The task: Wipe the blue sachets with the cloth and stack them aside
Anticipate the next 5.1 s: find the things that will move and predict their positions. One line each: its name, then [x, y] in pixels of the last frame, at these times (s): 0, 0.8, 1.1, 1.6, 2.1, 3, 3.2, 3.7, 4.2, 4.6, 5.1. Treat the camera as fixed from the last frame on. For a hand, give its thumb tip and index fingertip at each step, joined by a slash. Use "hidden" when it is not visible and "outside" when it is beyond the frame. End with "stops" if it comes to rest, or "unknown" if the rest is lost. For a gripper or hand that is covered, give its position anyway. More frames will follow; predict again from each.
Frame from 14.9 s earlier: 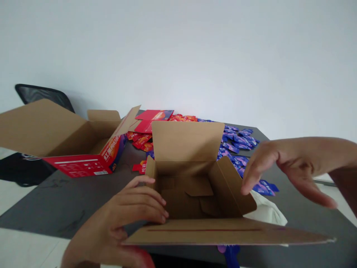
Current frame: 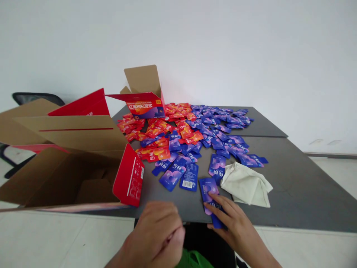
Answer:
blue sachet: [211, 197] [224, 180] [222, 180] [210, 197] [214, 199] [213, 198] [214, 197] [212, 199] [212, 198] [212, 201] [211, 201]
white cloth: [247, 184] [247, 184] [247, 184] [238, 183] [258, 184] [251, 185] [238, 184] [215, 169] [235, 187] [212, 184] [207, 195]
right hand: [213, 222]/[205, 204] [243, 192]/[239, 186] [238, 198]/[232, 192] [238, 202]/[239, 173] [267, 202]/[259, 183] [254, 186]/[250, 178] [240, 184]/[236, 182] [212, 168]/[209, 169] [236, 184]/[231, 184] [214, 187]/[207, 177] [210, 204]/[202, 193]

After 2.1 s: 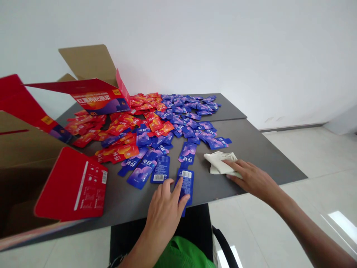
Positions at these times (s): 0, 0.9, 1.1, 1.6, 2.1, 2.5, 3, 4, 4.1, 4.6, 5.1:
white cloth: [223, 163] [217, 165] [204, 167] [185, 157] [201, 170] [182, 172] [179, 184] [186, 164] [178, 180] [185, 166] [187, 158]
left hand: [185, 196]/[183, 180] [183, 215]/[188, 208] [180, 216]/[188, 209] [175, 217]/[183, 210] [180, 214]/[187, 208] [179, 217]/[187, 210] [179, 216]/[186, 209] [179, 213]/[186, 208] stops
right hand: [230, 177]/[224, 162] [218, 166]/[216, 159] [204, 167]/[202, 166] [180, 156]/[179, 158] [200, 168]/[198, 169] [185, 174]/[178, 167] [182, 191]/[173, 183] [187, 165]/[180, 156] [185, 181]/[176, 172] [188, 169]/[180, 160] [188, 161]/[182, 153]

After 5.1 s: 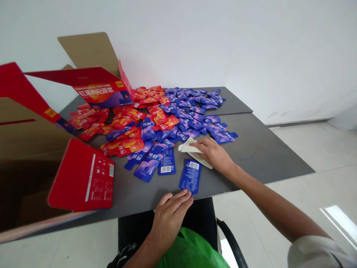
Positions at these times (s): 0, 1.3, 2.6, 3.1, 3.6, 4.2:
white cloth: [194, 151] [191, 152] [192, 155] [189, 168] [188, 182] [221, 161]
left hand: [189, 204]/[195, 200] [188, 204]/[194, 200] [188, 204]/[195, 200] [188, 203]/[194, 200] [188, 204]/[195, 200] [191, 199]/[195, 185]
right hand: [195, 154]/[189, 146] [193, 156]/[187, 148] [195, 158]/[189, 150] [192, 173]/[184, 164] [196, 182]/[187, 171] [222, 156]/[218, 146]

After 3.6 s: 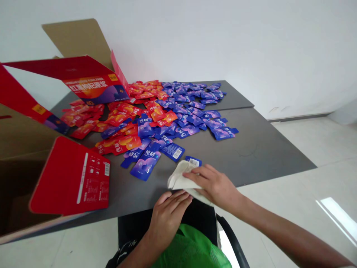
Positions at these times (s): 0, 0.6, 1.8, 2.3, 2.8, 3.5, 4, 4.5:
blue sachet: [191, 169] [192, 172] [197, 176] [193, 175] [192, 172] [193, 183] [191, 173] [192, 170]
white cloth: [187, 181] [222, 158] [232, 164] [230, 165] [187, 182] [191, 170] [187, 179] [189, 186]
left hand: [187, 204]/[194, 199] [190, 197]/[194, 183] [209, 187]/[210, 174] [197, 200]/[206, 192] [193, 205]/[198, 198] [193, 205]/[198, 199] [192, 200]/[198, 198] [193, 201]/[199, 198]
right hand: [195, 181]/[186, 169] [222, 153]/[218, 143] [233, 157]/[230, 152] [230, 157]/[228, 152] [193, 184]/[184, 176] [194, 175]/[186, 166] [192, 184]/[183, 175] [194, 188]/[185, 178]

